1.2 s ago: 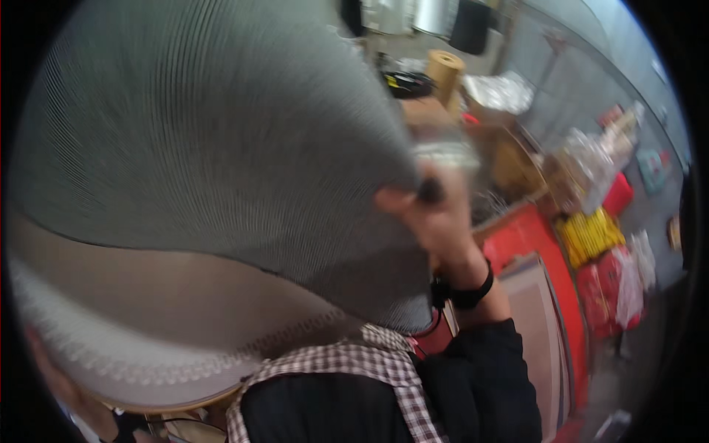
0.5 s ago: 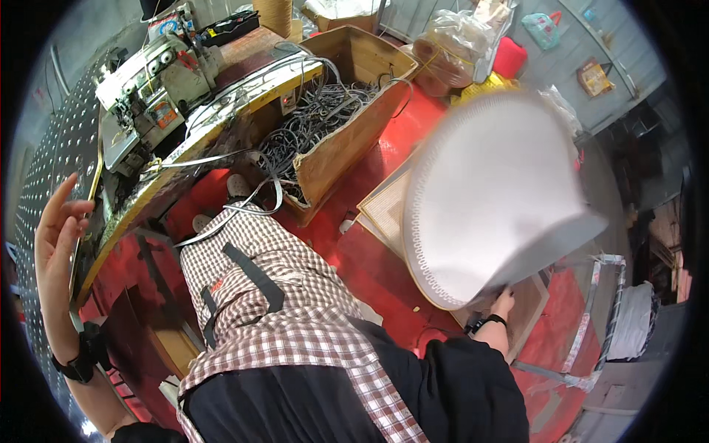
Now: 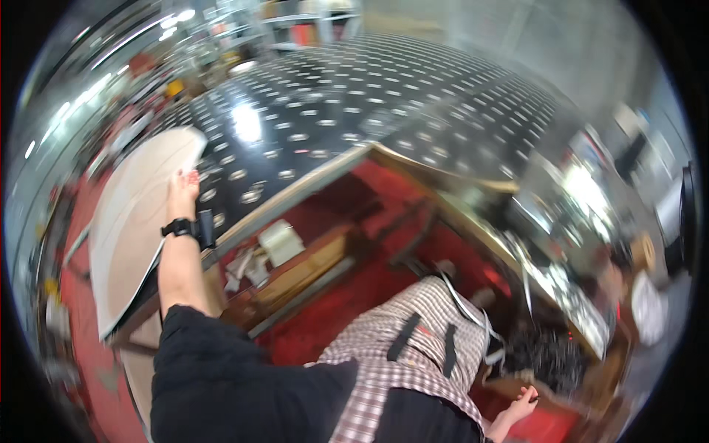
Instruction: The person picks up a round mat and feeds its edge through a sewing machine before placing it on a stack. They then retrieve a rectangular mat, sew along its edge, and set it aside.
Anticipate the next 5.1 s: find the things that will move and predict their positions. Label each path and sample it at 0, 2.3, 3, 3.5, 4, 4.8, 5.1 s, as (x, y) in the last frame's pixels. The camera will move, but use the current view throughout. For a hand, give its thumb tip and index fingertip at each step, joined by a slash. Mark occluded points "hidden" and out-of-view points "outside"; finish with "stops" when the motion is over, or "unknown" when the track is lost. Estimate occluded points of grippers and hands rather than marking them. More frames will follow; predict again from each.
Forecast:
round beige mat with abstract pattern: (135, 216) (377, 177) (431, 181) (441, 181) (442, 179) (438, 171) (441, 173)
small thread snips: (532, 398) (491, 225) (544, 254) (485, 288) (494, 283) (495, 279) (510, 276)
left hand: (177, 170)/(186, 171) (226, 274)/(248, 256) (277, 228)/(285, 223) (324, 248)/(329, 238) (341, 263)/(345, 251) (341, 255)/(343, 245) (339, 255)/(341, 247)
right hand: (532, 391)/(531, 391) (476, 219)/(479, 207) (534, 241)/(538, 231) (474, 278)/(487, 261) (479, 275)/(498, 256) (482, 269)/(504, 252) (496, 268)/(513, 253)

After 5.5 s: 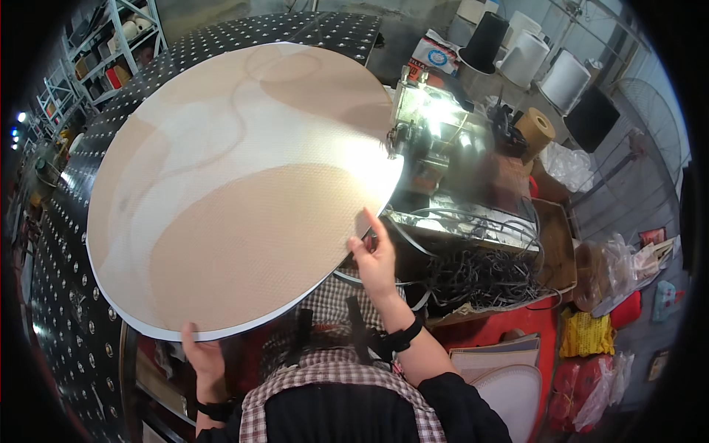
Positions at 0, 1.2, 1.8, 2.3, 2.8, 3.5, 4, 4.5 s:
small thread snips: (370, 241) (356, 257) (377, 242) (372, 245) (354, 261) (367, 247) (355, 258) (347, 263)
left hand: (195, 322)/(194, 306) (217, 322)/(222, 318) (189, 320)/(192, 312) (198, 319)/(207, 320) (205, 321)/(204, 309) (180, 322)/(187, 311) (183, 321)/(186, 308) (187, 317)/(190, 303)
right hand: (351, 243)/(365, 214) (336, 258)/(348, 227) (351, 244)/(366, 217) (347, 246)/(363, 217) (335, 258)/(350, 224) (343, 251)/(359, 221) (332, 260)/(349, 227) (332, 262)/(349, 224)

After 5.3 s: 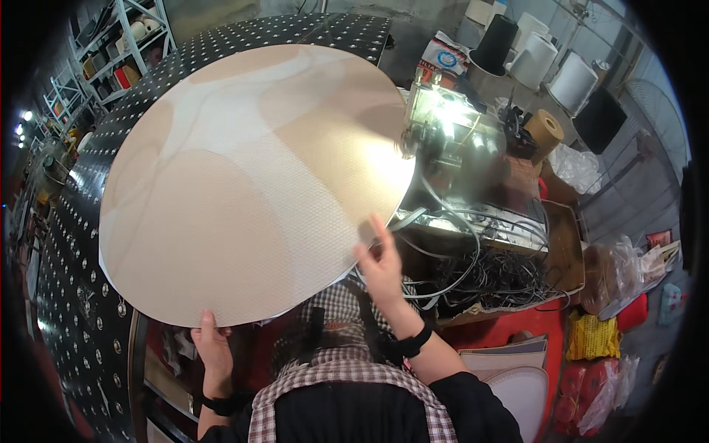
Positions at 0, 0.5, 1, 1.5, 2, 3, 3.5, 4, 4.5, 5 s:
small thread snips: (376, 249) (353, 265) (362, 258) (365, 257) (372, 253) (404, 255) (363, 252) (382, 236) (388, 226) (390, 218)
left hand: (205, 312)/(208, 306) (214, 312)/(219, 307) (232, 314)/(235, 306) (241, 316)/(244, 307) (232, 315)/(240, 315) (179, 311)/(185, 314) (191, 313)/(197, 303) (200, 321)/(202, 306) (190, 318)/(196, 305) (194, 314)/(202, 302)
right hand: (351, 251)/(366, 220) (342, 260)/(353, 227) (343, 260)/(353, 228) (346, 258)/(352, 229) (350, 253)/(364, 222) (380, 249)/(383, 232) (344, 248)/(346, 229) (361, 237)/(373, 210) (369, 227)/(380, 201) (374, 217)/(382, 192)

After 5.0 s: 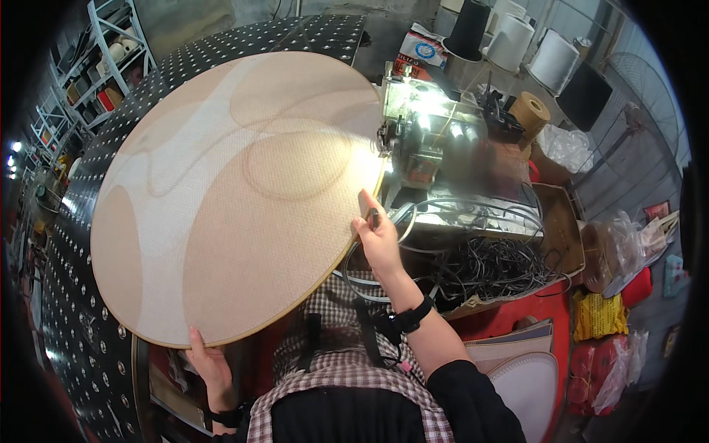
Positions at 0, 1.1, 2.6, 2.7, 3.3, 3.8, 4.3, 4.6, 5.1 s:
round beige mat with abstract pattern: (233, 193) (228, 181) (250, 139) (249, 139) (253, 137) (242, 142) (209, 159) (194, 175) (147, 245)
small thread snips: (373, 218) (371, 181) (352, 144) (350, 145) (343, 152) (333, 133) (308, 136) (293, 149) (334, 164)
left hand: (190, 331)/(197, 318) (188, 304)/(192, 291) (340, 140)/(344, 129) (339, 139)/(344, 128) (341, 136)/(346, 127) (322, 136)/(327, 125) (293, 146)/(297, 131) (271, 165)/(275, 146) (185, 292)/(170, 272)
right hand: (356, 219)/(363, 193) (353, 181)/(360, 163) (364, 141)/(346, 146) (364, 140)/(344, 147) (350, 138)/(340, 148) (344, 132)/(330, 148) (315, 151)/(327, 112) (309, 174)/(310, 138) (219, 226)/(229, 230)

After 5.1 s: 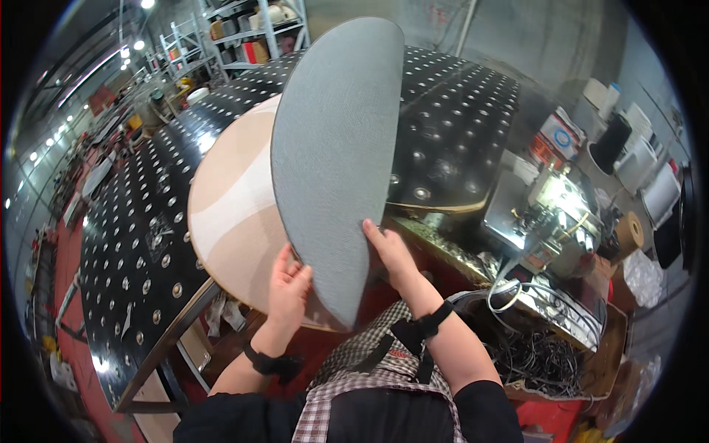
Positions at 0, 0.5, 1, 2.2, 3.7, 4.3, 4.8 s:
round beige mat with abstract pattern: (282, 205) (355, 235) (356, 240) outside stops
small thread snips: (491, 224) (511, 250) (570, 348) (473, 380) hidden hidden hidden
bunch of pale trimmed edge strips: (498, 295) hidden hidden (464, 322) (562, 319) hidden hidden
left hand: (303, 265)/(292, 240) (220, 221)/(211, 210) (149, 220)/(158, 207) (384, 284)/(396, 265) (342, 306)/(348, 295) (355, 298)/(362, 289) (340, 257)/(343, 251)
right hand: (368, 227)/(367, 233) (484, 247)/(482, 245) (551, 335)/(559, 328) (473, 386)/(490, 369) (592, 339)/(604, 331) (561, 306)/(567, 289) (504, 214)/(508, 197)

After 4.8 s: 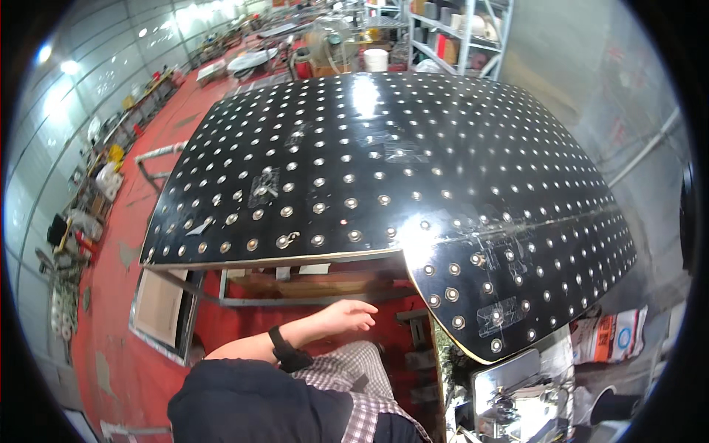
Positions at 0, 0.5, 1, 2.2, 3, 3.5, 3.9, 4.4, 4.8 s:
rectangular tan welcome mat: (162, 301) (162, 301) (162, 301) (162, 301) (162, 301) (162, 301) (174, 285) (163, 276) (140, 272)
small thread snips: hidden hidden hidden (272, 202) (183, 218) (156, 224) (151, 222) (152, 224) (158, 229)
left hand: (368, 317)/(377, 312) (292, 260)/(303, 258) (268, 250)/(279, 245) (165, 298)/(171, 296) (165, 341)/(170, 342) (171, 325)/(180, 334) (187, 323)/(199, 329) (168, 315)/(172, 316) (119, 297)/(126, 299)
right hand: (501, 378)/(517, 370) (432, 314)/(445, 307) (400, 292)/(411, 291) (265, 203)/(270, 207) (154, 224)/(152, 224) (158, 224)/(157, 224) (155, 223)/(159, 222) (155, 226)/(157, 224) (159, 229)/(158, 228)

